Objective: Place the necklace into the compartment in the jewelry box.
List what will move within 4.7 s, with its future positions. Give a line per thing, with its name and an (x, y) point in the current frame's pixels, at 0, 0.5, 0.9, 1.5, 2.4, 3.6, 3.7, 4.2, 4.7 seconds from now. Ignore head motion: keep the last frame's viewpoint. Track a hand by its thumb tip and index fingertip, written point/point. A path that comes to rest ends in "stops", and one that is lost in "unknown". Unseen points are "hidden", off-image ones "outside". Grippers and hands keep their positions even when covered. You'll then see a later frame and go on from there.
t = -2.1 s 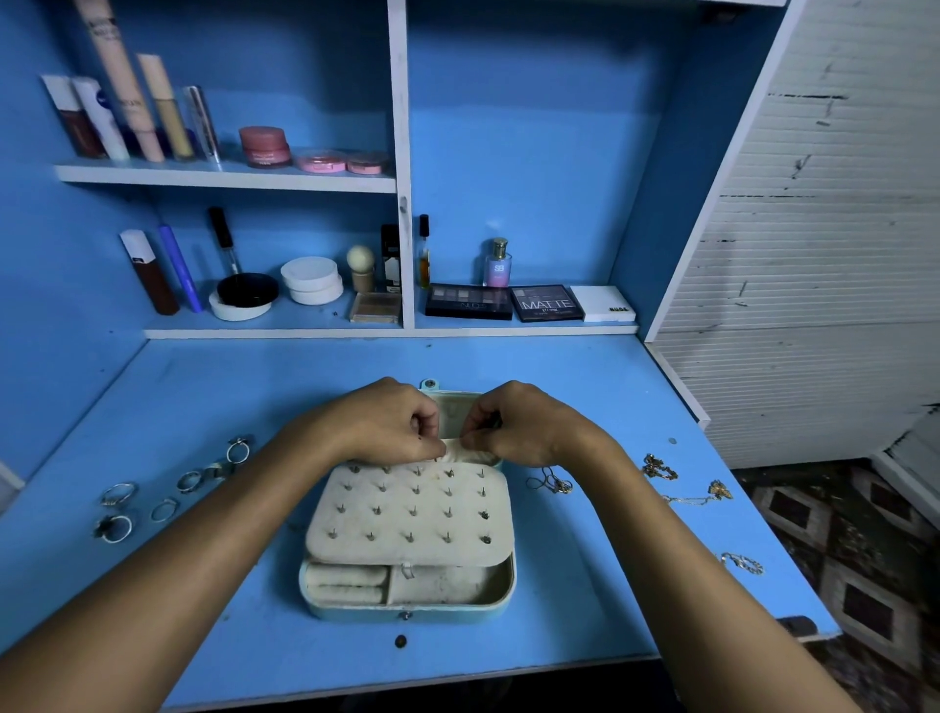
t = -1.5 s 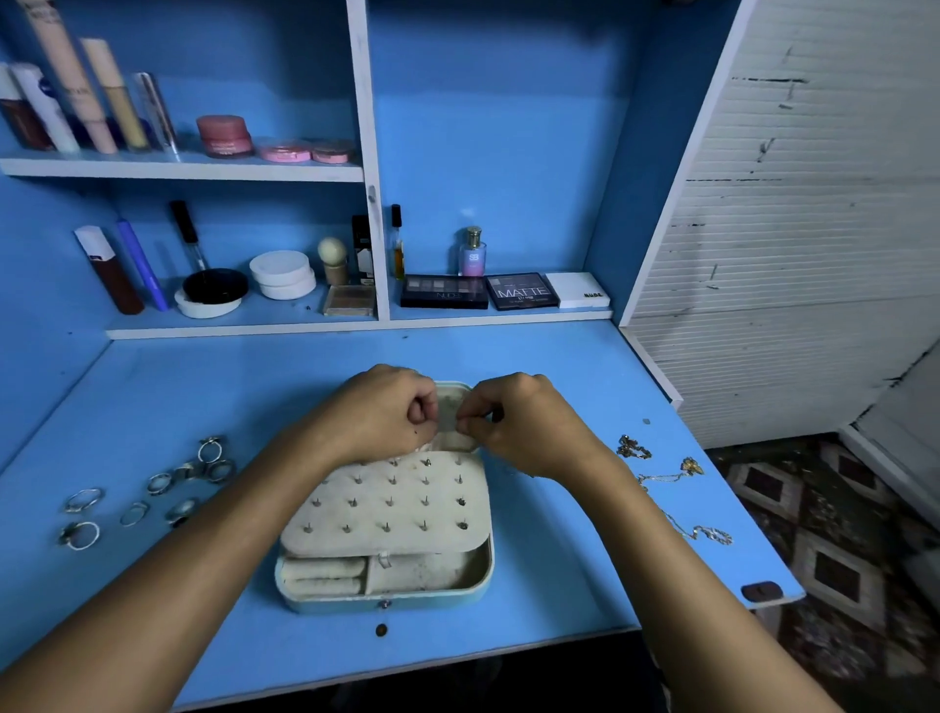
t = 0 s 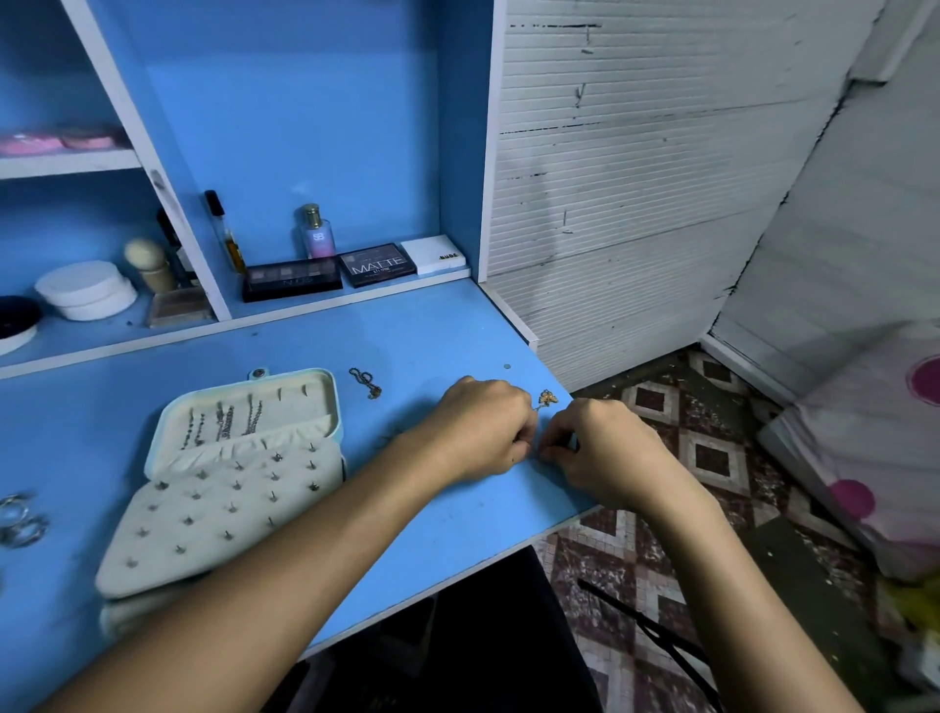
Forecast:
thin chain necklace with gold pendant: (545, 401) (528, 398) (513, 394) (468, 389) (384, 388) (302, 352) (295, 356) (299, 405) (320, 421)
left hand: (531, 431)/(531, 441) (517, 403)/(517, 411) (500, 353)/(495, 364) (398, 291)/(405, 302) (325, 309)/(326, 313) (132, 227)/(133, 243) (123, 223)/(125, 239) (199, 317)/(206, 325) (237, 370)/(246, 373)
right hand: (542, 452)/(541, 457) (556, 416)/(545, 418) (520, 381)/(511, 392) (468, 336)/(457, 347) (325, 285)/(336, 268) (208, 229)/(213, 246) (201, 232)/(205, 246) (258, 308)/(263, 321) (288, 357)/(296, 365)

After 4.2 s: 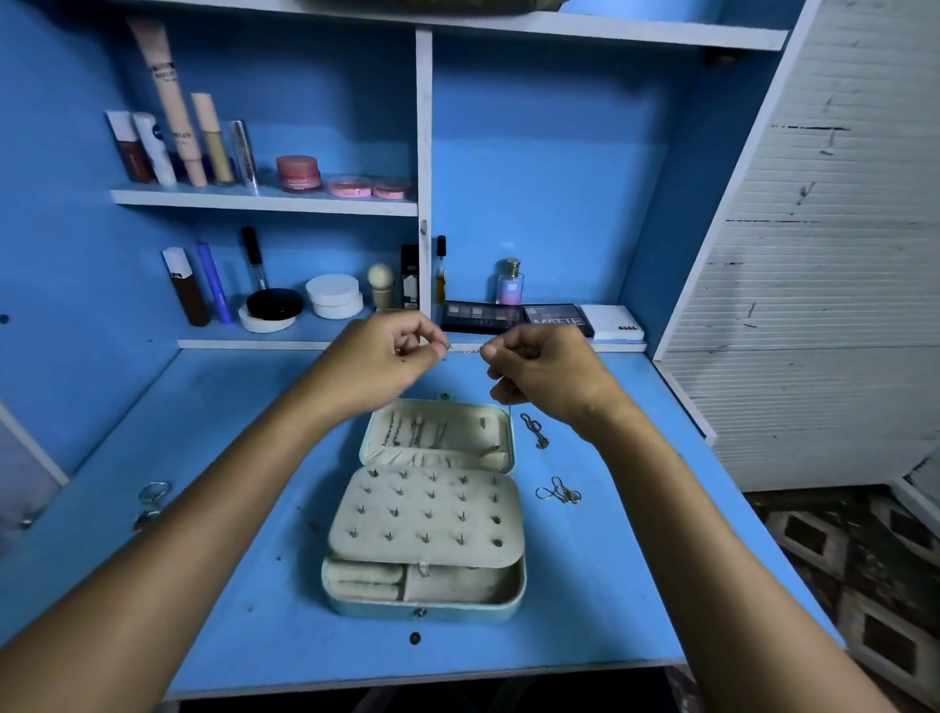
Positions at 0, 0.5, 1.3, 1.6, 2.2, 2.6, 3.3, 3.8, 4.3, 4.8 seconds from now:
thin chain necklace with gold pendant: (488, 438) (491, 455) (494, 459) (497, 455) (498, 453) (500, 451) (482, 432) (468, 439) stops
left hand: (443, 346)/(446, 353) (446, 393)/(452, 398) (439, 409)/(457, 420) (442, 416)/(464, 425) (453, 394)/(463, 387) (492, 450)/(491, 440) (482, 437)/(472, 436) (457, 431)/(456, 430) (461, 434)/(459, 442) (460, 423)/(479, 430)
right hand: (487, 348)/(488, 361) (483, 392)/(490, 401) (480, 411)/(490, 410) (476, 425)/(495, 418) (498, 402)/(485, 399) (503, 399)/(488, 397) (507, 409)/(496, 409) (486, 452)/(478, 451) (504, 450)/(484, 458) (500, 451)/(491, 456)

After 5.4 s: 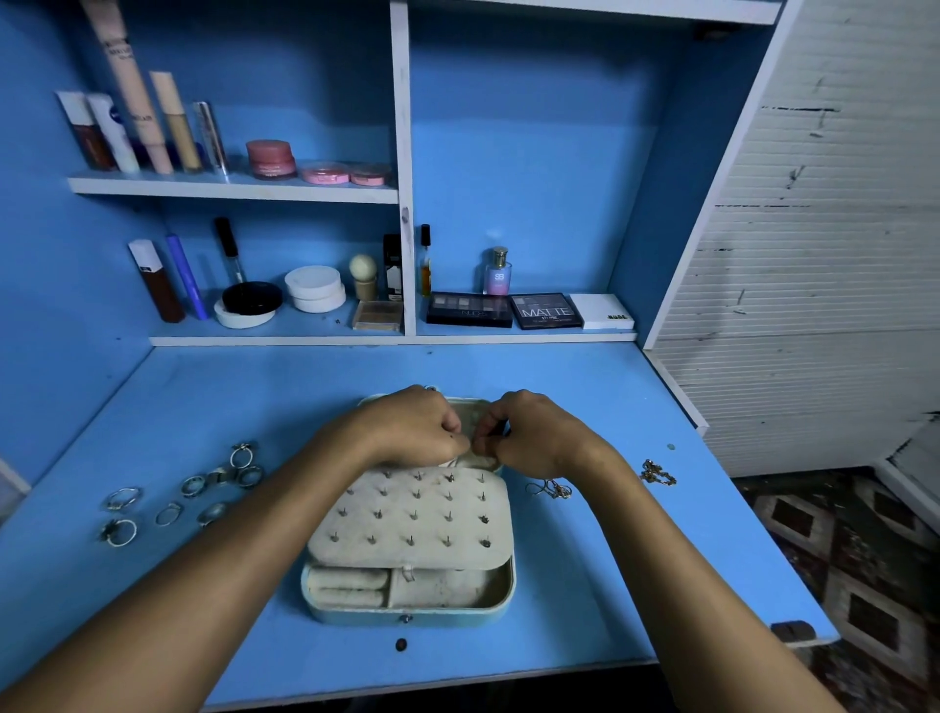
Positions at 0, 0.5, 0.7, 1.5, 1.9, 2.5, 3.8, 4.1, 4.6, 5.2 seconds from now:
dark chain necklace with round pendant: (529, 427) (529, 427) (529, 427) (529, 427) (540, 419) (535, 397) (528, 436) (508, 426) (483, 422) (472, 430)
left hand: (458, 439)/(436, 455) (448, 449)/(454, 453) (457, 443)/(461, 445) (516, 405)/(525, 397) (522, 422)/(532, 418) (529, 384)/(532, 387) (512, 409)/(515, 384) (479, 394)/(484, 388) (455, 400)/(463, 396) (444, 406)/(472, 413)
right hand: (490, 444)/(477, 451) (473, 450)/(472, 447) (484, 430)/(487, 430) (526, 422)/(534, 431) (550, 425)/(543, 432) (554, 421)/(539, 429) (499, 372)/(499, 383) (502, 373)/(495, 381) (492, 390)/(490, 398) (489, 405)/(498, 409)

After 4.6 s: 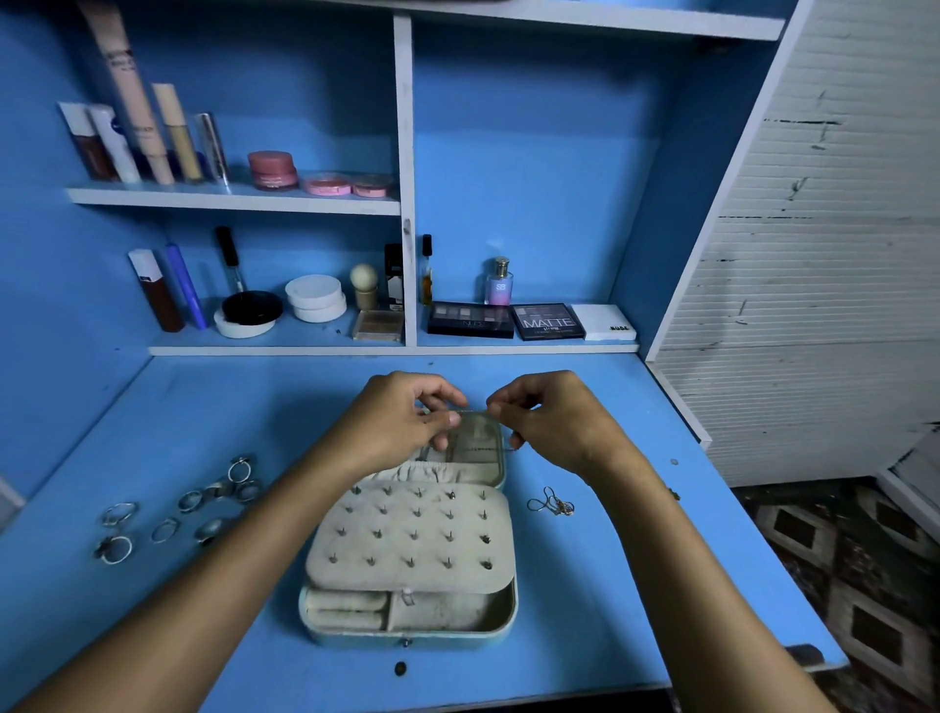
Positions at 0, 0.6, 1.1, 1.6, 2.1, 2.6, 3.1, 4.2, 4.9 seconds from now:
left hand: (455, 414)/(464, 411) (444, 420)/(473, 427) (438, 422)/(466, 431) (466, 438)/(474, 435) (475, 450)/(485, 443) (462, 443)/(491, 439) (465, 450)/(486, 451) stops
right hand: (493, 405)/(491, 413) (490, 418)/(499, 423) (494, 423)/(495, 424) (468, 420)/(496, 426) (501, 426)/(497, 435) (515, 455)/(490, 464) (516, 452)/(490, 466) (505, 463)/(487, 469) (495, 448)/(494, 448)

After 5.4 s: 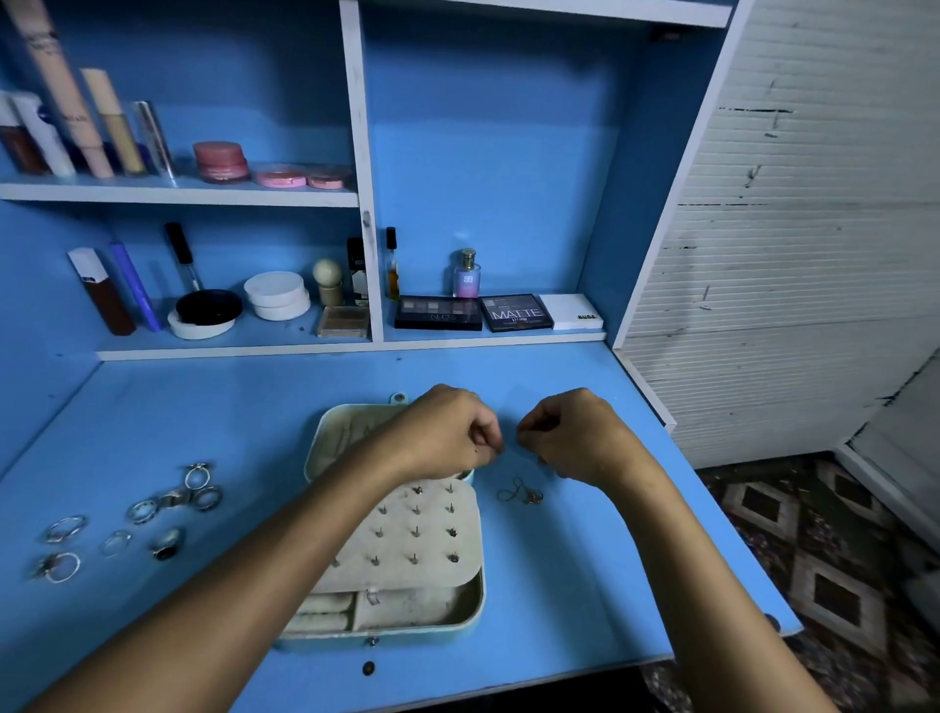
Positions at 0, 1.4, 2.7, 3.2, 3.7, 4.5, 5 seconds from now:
thin looped necklace with small pendant: (520, 492) (532, 462) (514, 423) (494, 426) (482, 434) (449, 434) (446, 433)
left hand: (492, 451)/(502, 449) (523, 440)/(520, 440) (494, 401)/(503, 418) (487, 397)/(481, 404) (449, 387)/(453, 393) (409, 410)/(437, 412) (408, 415)/(435, 421)
right hand: (525, 435)/(520, 440) (542, 465)/(538, 471) (526, 403)/(515, 405) (494, 384)/(483, 373) (476, 377)/(472, 388) (456, 411)/(471, 417) (460, 412)/(470, 408)

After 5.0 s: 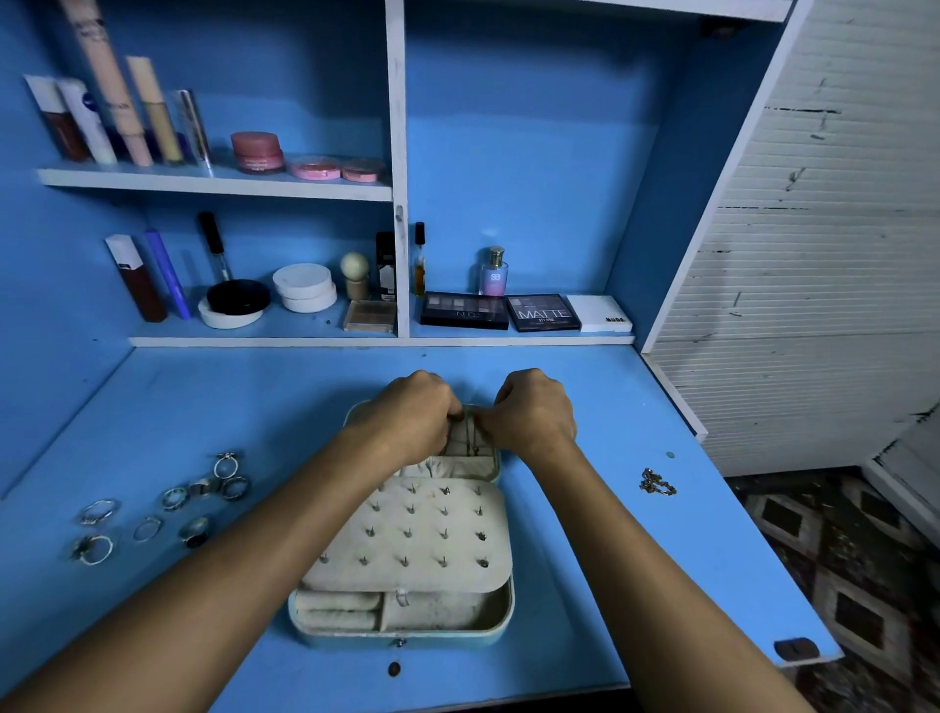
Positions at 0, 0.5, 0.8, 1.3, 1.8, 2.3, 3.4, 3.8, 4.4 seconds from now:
left hand: (434, 414)/(461, 421) (443, 423)/(462, 425) (449, 426)/(465, 424) (449, 432)/(466, 421) (454, 434)/(481, 435) (453, 433)/(480, 451) (463, 441)/(476, 464) (465, 441)/(473, 459) (461, 452)/(480, 451)
right hand: (487, 412)/(497, 408) (489, 416)/(493, 410) (499, 422)/(484, 410) (493, 418)/(479, 408) (507, 416)/(496, 418) (501, 446)/(482, 459) (495, 456)/(485, 458) stops

